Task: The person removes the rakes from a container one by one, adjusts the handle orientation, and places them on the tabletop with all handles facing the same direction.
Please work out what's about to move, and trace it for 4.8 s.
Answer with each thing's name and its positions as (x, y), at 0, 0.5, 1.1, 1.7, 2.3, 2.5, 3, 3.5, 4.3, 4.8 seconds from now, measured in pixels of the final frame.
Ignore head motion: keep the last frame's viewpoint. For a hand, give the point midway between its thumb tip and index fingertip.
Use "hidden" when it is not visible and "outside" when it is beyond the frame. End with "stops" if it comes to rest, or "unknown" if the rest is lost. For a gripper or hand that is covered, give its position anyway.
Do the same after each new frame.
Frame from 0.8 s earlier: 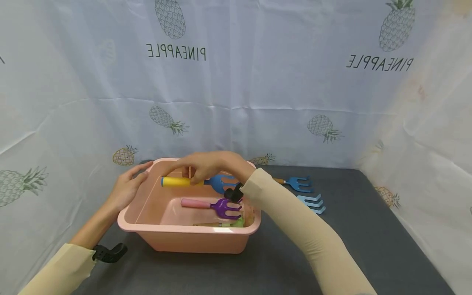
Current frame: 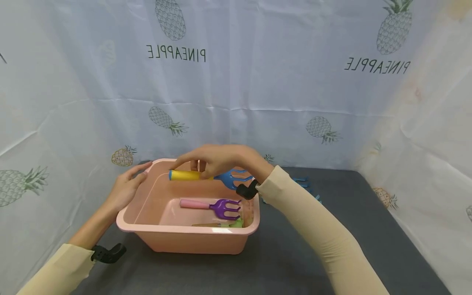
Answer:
blue rake with yellow handle: (212, 176) (228, 174) (245, 175) (264, 177) (279, 181) (287, 183) (299, 188) (304, 197) (307, 221) (305, 227)
right hand: (184, 174) (201, 170) (216, 171) (233, 173) (251, 177) (257, 178) (272, 183) (281, 192) (284, 218) (283, 225)

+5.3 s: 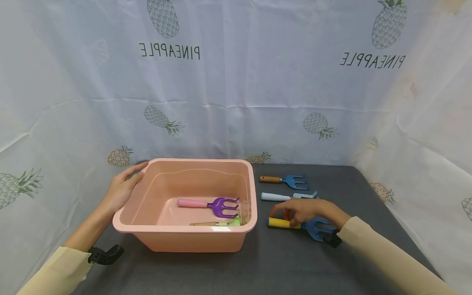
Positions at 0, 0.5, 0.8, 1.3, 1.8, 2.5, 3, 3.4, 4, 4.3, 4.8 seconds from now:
blue rake with yellow handle: (302, 225) (302, 226) (303, 226) (302, 226) (321, 227) stops
right hand: (280, 225) (280, 226) (279, 227) (280, 227) (284, 217) (278, 186) (254, 178) (228, 170) (189, 173) (182, 180) (181, 192)

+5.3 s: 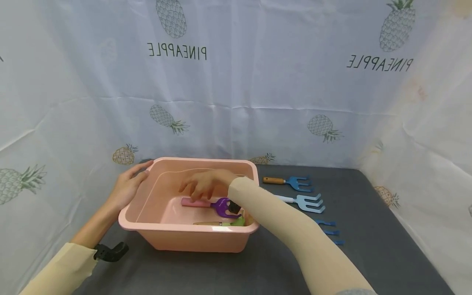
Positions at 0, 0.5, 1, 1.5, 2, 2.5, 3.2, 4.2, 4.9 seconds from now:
purple rake with pink handle: (212, 205) (212, 205) (213, 205) (212, 205) (212, 206) (206, 205) (204, 202) (199, 187) (211, 173)
right hand: (184, 198) (188, 204) (188, 204) (185, 206) (178, 209) (184, 203) (180, 199) (173, 179) (182, 166)

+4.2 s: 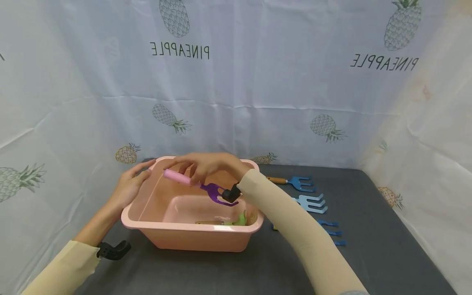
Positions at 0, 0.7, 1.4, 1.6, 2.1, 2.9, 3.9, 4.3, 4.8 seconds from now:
purple rake with pink handle: (201, 186) (213, 172) (236, 172) (246, 173) (273, 181) (317, 194) (349, 191) (351, 192) (351, 194)
right hand: (175, 178) (184, 165) (206, 164) (215, 164) (244, 175) (296, 186) (332, 185) (334, 187) (334, 190)

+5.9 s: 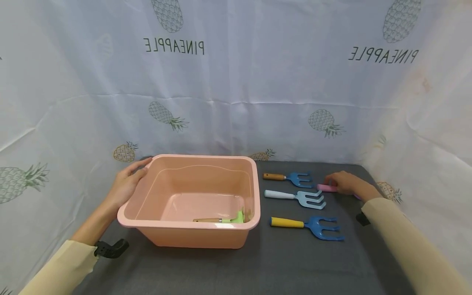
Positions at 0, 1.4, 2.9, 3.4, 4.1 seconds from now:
right hand: (331, 188) (323, 179) (239, 169) (204, 184) (199, 206)

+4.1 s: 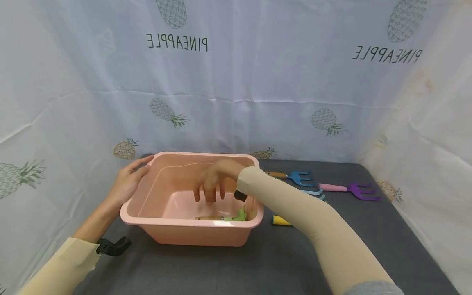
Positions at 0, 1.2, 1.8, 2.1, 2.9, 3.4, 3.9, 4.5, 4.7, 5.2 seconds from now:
green rake with wooden handle: (223, 218) (223, 218) (223, 219) (222, 219) (215, 203) (212, 200) (210, 198) (206, 195) (205, 194) (206, 186)
right hand: (201, 204) (220, 219) (213, 222) (213, 223) (203, 207) (196, 205) (194, 203) (190, 200) (189, 199) (186, 188)

